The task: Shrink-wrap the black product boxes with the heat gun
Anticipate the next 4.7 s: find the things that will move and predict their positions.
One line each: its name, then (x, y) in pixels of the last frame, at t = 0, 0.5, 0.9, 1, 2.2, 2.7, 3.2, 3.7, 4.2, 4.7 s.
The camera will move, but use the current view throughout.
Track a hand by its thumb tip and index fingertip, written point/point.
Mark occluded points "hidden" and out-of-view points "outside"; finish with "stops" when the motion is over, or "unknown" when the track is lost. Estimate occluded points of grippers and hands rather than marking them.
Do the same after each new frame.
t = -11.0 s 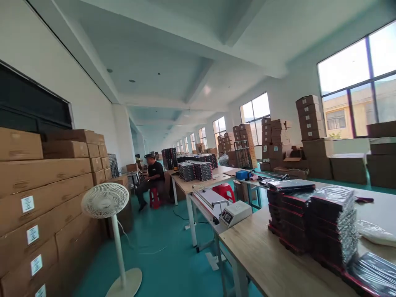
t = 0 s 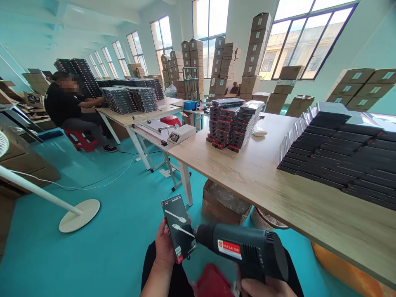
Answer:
black heat gun: hidden (252, 218) (245, 215) (243, 213) (223, 199) (217, 209) (214, 238) (218, 224) (213, 239) (207, 245)
black cable product box: (179, 229) (187, 239) (190, 240) (190, 240) (180, 235) (173, 232) (168, 227) (169, 227) (156, 222) (158, 226)
left hand: (170, 217)/(180, 208) (181, 223)/(190, 220) (185, 223)/(194, 219) (185, 223)/(194, 219) (177, 220)/(185, 216) (168, 218)/(178, 213) (159, 213)/(170, 205) (159, 213)/(170, 206) (145, 220)/(155, 212) (148, 224)/(155, 215)

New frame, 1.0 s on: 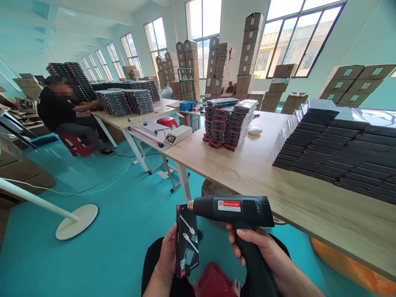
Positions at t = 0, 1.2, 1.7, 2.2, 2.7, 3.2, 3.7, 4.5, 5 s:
black heat gun: (238, 210) (217, 198) (211, 208) (209, 236) (213, 222) (209, 238) (203, 244) (222, 219) (232, 231)
black cable product box: (187, 240) (178, 235) (171, 233) (165, 229) (166, 229) (153, 224) (155, 228) stops
left hand: (182, 223)/(191, 219) (174, 221)/(182, 217) (165, 219)/(175, 214) (156, 215)/(167, 206) (156, 215)/(167, 207) (142, 223)/(152, 215) (145, 227)/(152, 218) (146, 226)/(149, 221) (151, 224)/(154, 217)
right hand: (237, 232)/(228, 230) (216, 232)/(215, 230) (223, 242)/(222, 237) (225, 261)/(225, 256) (219, 259)/(219, 255) (215, 274)/(217, 283) (206, 273)/(211, 281) (214, 244)/(212, 245) (237, 255)/(231, 256)

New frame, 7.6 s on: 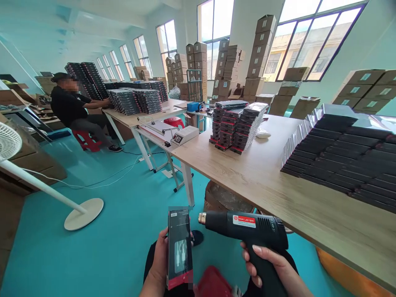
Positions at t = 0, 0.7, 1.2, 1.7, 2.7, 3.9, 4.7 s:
black heat gun: (251, 229) (224, 248) (220, 212) (211, 234) (222, 246) (232, 225) (236, 237)
black cable product box: (179, 248) (188, 242) (184, 242) (180, 238) (167, 226) stops
left hand: (173, 225)/(187, 222) (185, 225)/(192, 227) (178, 227)/(183, 228) (175, 225)/(177, 225) (157, 220)/(169, 213) (159, 228)/(159, 215) (157, 228)/(157, 219)
right hand: (251, 244)/(241, 247) (235, 283)/(230, 279) (227, 246)/(230, 249) (223, 268)/(228, 274) (225, 279)/(223, 285) (231, 255)/(228, 260) (237, 265)/(235, 273)

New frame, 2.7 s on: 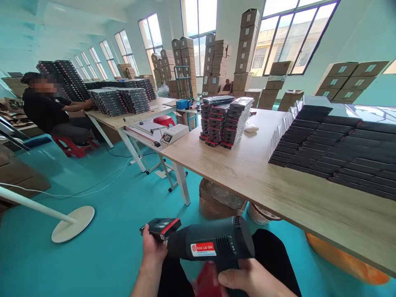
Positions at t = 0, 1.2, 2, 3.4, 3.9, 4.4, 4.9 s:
black heat gun: (213, 242) (223, 221) (227, 231) (231, 207) (231, 209) (205, 223) (224, 217)
black cable product box: (161, 228) (159, 228) (159, 228) (176, 225) (176, 224) (163, 226) (176, 225)
left hand: (150, 223)/(163, 215) (152, 231)/(152, 218) (150, 231)/(150, 222) (168, 229)/(172, 222) stops
right hand: (217, 273)/(216, 280) (222, 250)/(221, 255) (229, 258)/(228, 266) (228, 228)/(226, 226) (231, 233)/(229, 230) (219, 252)/(217, 251) (227, 243)/(224, 237)

